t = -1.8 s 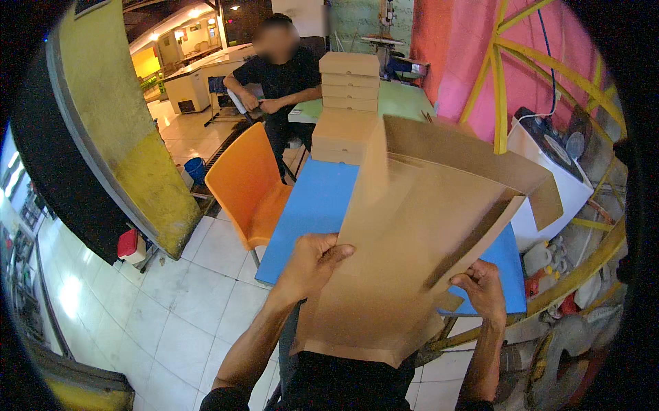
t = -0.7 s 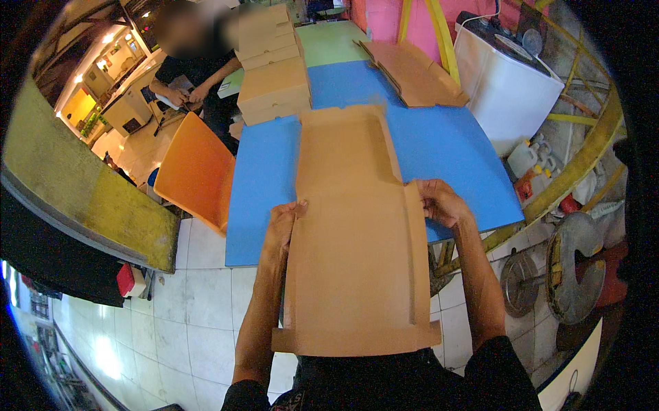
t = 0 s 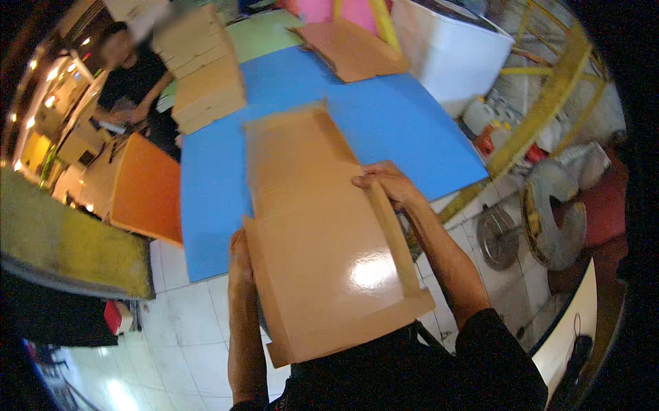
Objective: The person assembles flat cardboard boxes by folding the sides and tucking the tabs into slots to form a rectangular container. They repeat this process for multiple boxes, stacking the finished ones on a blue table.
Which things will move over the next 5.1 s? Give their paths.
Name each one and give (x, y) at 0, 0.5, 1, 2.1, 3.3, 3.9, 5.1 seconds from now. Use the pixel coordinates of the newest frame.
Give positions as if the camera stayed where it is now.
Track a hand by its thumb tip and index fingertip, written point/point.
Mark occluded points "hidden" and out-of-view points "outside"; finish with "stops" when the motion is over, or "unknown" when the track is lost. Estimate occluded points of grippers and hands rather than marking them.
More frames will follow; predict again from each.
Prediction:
unfolded brown cardboard box blank: (314, 221) (310, 230) (312, 226) (311, 209) (309, 178) (311, 163) (311, 163)
left hand: (250, 220)/(265, 222) (258, 241)/(271, 250) (272, 270)/(286, 274) (289, 284)/(302, 286) (287, 277)/(301, 287) (287, 296)/(265, 283) (290, 295)/(272, 281)
right hand: (357, 182)/(360, 185) (366, 216)/(359, 222) (378, 239)/(377, 254) (389, 269)/(380, 259) (388, 252)/(381, 259) (416, 193)/(374, 178) (395, 160)/(393, 157)

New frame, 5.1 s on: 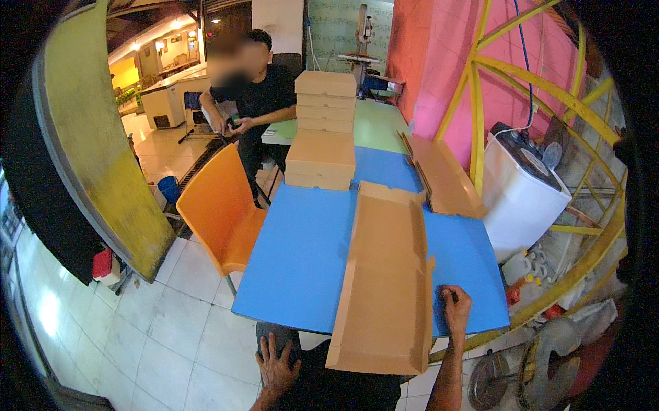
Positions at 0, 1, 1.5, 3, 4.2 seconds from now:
right hand: (446, 291)/(445, 288) (386, 314)/(413, 318) (437, 254)/(444, 261) (440, 261)/(447, 268) (441, 260)/(445, 266)

